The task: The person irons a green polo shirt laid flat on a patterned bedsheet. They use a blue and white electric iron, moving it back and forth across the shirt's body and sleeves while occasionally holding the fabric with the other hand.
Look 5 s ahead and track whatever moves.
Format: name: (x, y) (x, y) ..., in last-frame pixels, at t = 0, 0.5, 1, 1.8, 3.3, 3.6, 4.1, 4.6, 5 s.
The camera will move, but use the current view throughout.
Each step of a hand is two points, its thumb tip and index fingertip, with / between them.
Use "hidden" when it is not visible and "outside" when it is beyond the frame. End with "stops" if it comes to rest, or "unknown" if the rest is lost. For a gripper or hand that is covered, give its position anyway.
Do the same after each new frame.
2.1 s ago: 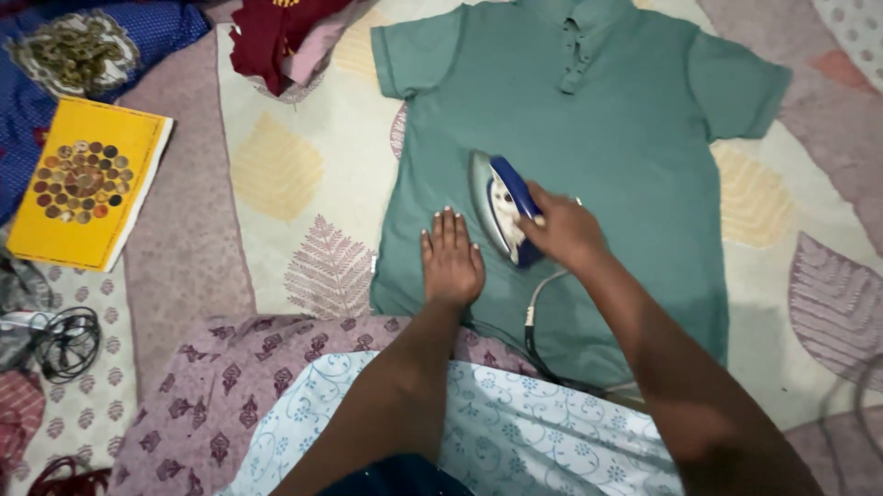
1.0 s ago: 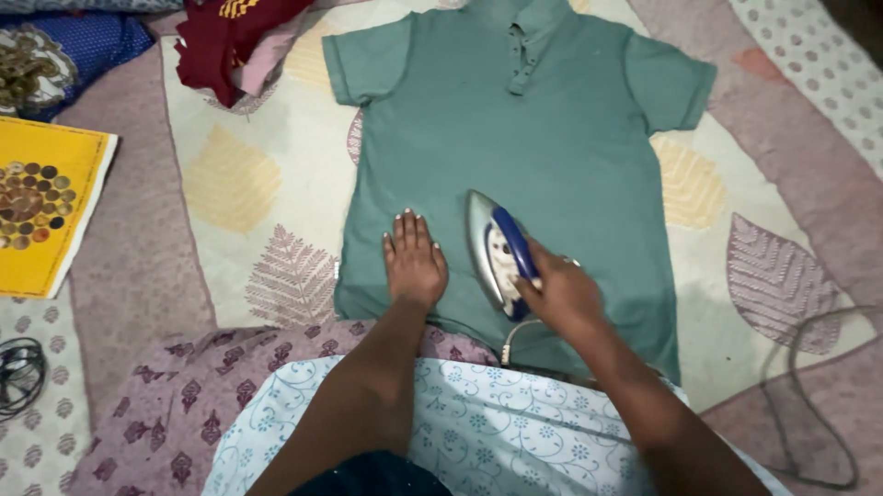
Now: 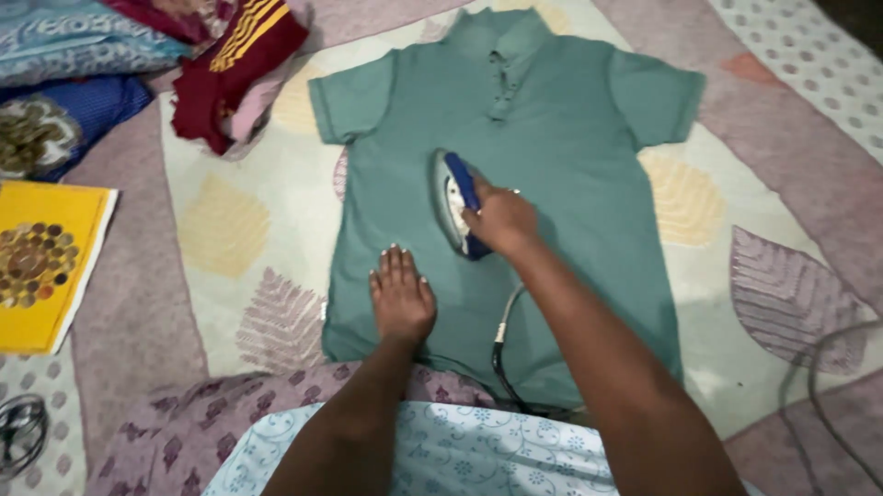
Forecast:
blue and white electric iron: (459, 204) (557, 169) (611, 253) (589, 178) (478, 250) (473, 194) (407, 192) (443, 159) (521, 196)
right hand: (468, 211)/(478, 169) (563, 177)/(584, 153) (616, 269)/(642, 244) (591, 180)/(617, 162) (496, 265)/(500, 227) (484, 203)/(492, 163) (424, 194)/(413, 156) (461, 161)/(459, 123) (540, 205)/(547, 165)

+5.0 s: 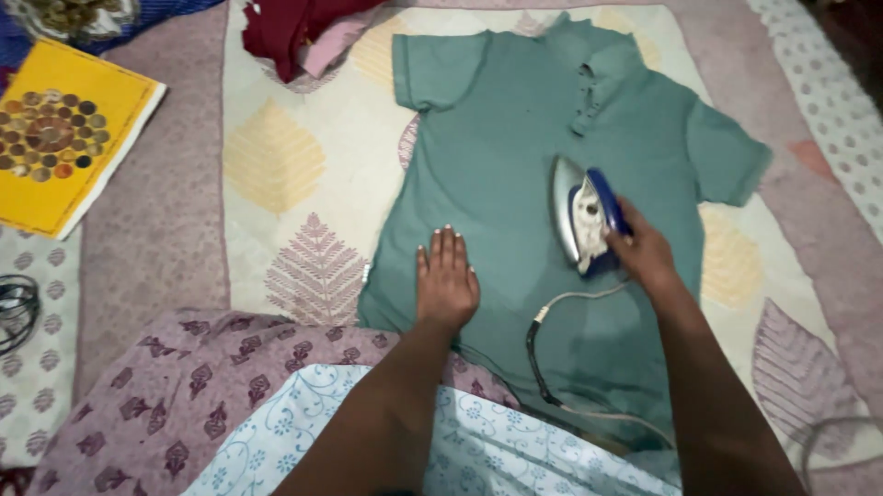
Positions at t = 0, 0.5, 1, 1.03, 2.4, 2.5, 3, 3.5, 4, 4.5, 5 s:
blue and white electric iron: (586, 218) (549, 254) (487, 204) (490, 206) (565, 312) (592, 327) (629, 234) (641, 289) (686, 269) (666, 277) (619, 269)
right hand: (604, 232)/(621, 195) (573, 268)/(578, 227) (504, 208)/(504, 169) (508, 213)/(509, 174) (580, 341)/(598, 299) (602, 356)/(624, 316) (631, 242)/(665, 218) (642, 306)/(682, 282) (690, 280)/(732, 262) (667, 291)/(706, 271) (632, 287)/(660, 256)

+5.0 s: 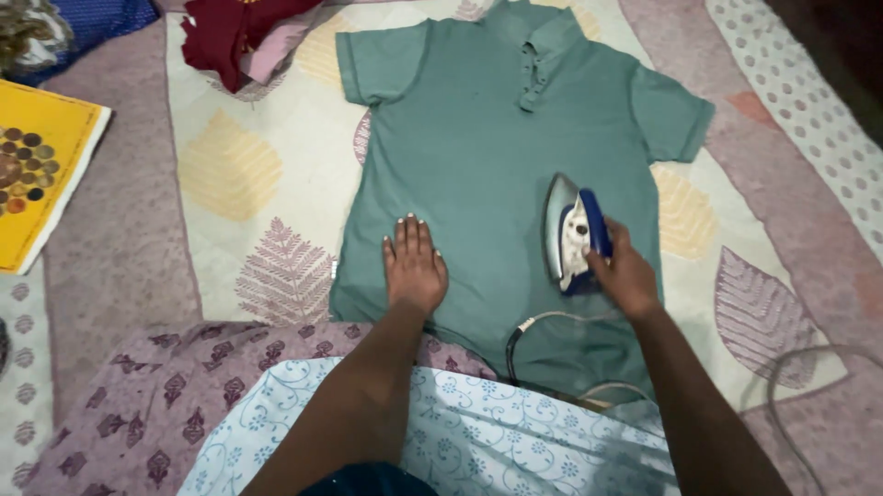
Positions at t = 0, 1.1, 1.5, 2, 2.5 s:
blue and white electric iron: (575, 236) (511, 226) (471, 187) (496, 255) (460, 204)
right hand: (588, 252)/(612, 219) (527, 239)/(539, 201) (480, 194)/(493, 158) (516, 271)/(522, 229) (472, 211)/(479, 171)

